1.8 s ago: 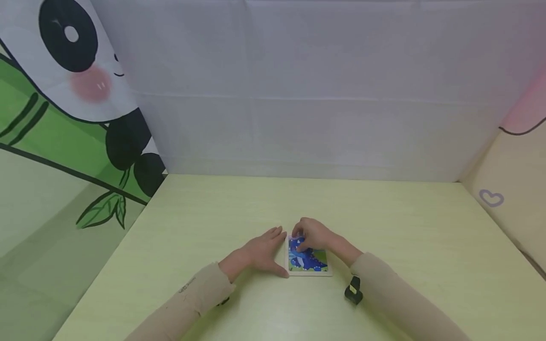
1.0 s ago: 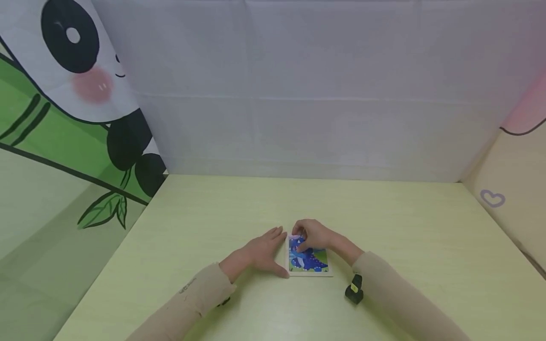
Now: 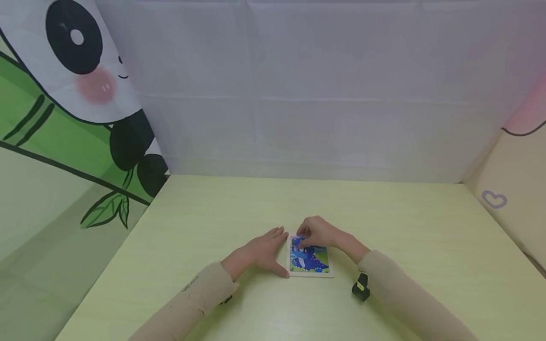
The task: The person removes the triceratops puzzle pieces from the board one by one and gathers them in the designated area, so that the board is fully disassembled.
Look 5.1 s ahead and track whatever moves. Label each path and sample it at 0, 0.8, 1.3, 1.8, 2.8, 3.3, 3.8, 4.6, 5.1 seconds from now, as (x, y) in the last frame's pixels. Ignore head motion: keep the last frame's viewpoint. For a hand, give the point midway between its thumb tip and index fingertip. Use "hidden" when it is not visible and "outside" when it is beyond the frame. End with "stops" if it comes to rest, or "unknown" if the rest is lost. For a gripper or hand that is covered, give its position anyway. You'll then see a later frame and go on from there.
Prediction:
blue and purple corner puzzle piece: (297, 242) (343, 227) (351, 233) stops
right hand: (290, 240) (336, 227) (345, 231) (345, 234) (327, 230) (303, 240) stops

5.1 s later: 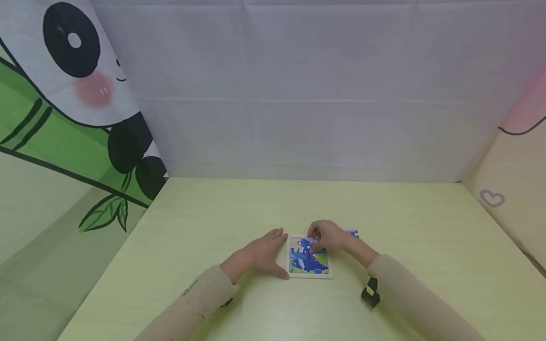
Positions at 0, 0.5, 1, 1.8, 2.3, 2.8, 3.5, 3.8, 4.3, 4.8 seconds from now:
blue dinosaur-head puzzle piece: (307, 243) (306, 243) (307, 242) (317, 237) (348, 230) (369, 233) stops
right hand: (301, 244) (299, 243) (300, 242) (312, 236) (344, 230) (364, 233) (365, 234) (365, 234) (361, 232) (331, 235)

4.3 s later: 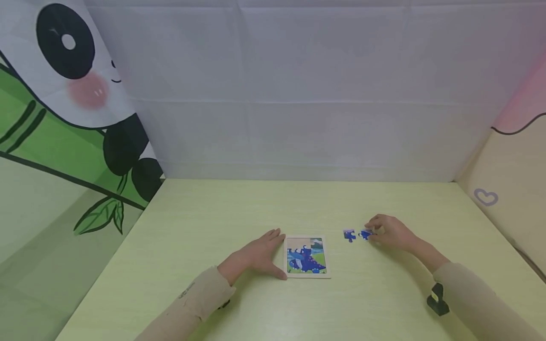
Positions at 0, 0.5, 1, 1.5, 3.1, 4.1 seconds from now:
mountain and lake corner puzzle piece: (317, 243) (317, 243) (317, 243) (316, 245) (317, 242) (380, 231)
right hand: (358, 232) (328, 235) (308, 243) (308, 245) (311, 242) (374, 232)

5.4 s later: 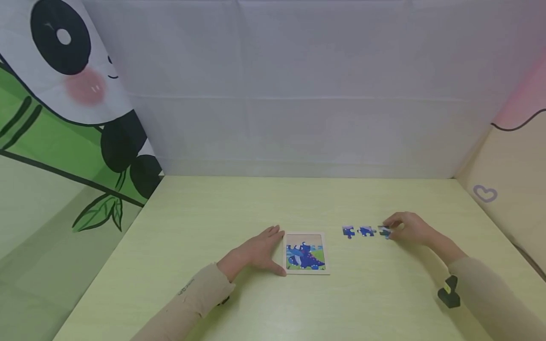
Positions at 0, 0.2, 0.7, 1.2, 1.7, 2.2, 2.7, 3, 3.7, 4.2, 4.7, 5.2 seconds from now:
light blue edge puzzle piece: (293, 252) (293, 252) (293, 252) (293, 252) (293, 252) (293, 252) (293, 251) (293, 251) (294, 250) (312, 247) (347, 246) (352, 246)
right hand: (377, 230) (373, 225) (334, 223) (296, 240) (287, 251) (287, 252) (285, 251) (285, 251) (286, 250) (306, 246) (342, 247) (347, 247)

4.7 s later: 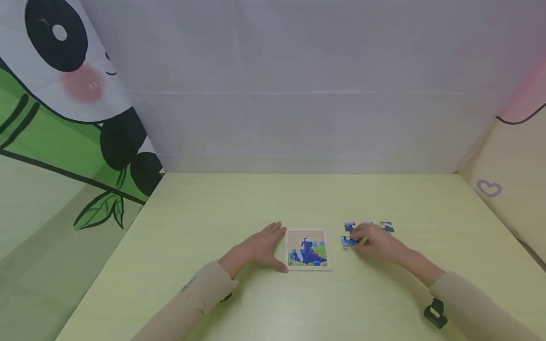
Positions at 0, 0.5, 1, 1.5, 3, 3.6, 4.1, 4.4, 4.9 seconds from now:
dark blue dinosaur-body puzzle piece: (306, 247) (306, 247) (306, 247) (306, 247) (307, 247) (307, 247) (308, 246) (313, 243) (343, 238)
right hand: (344, 243) (349, 243) (349, 242) (349, 240) (298, 246) (298, 245) (299, 244) (305, 241) (336, 235)

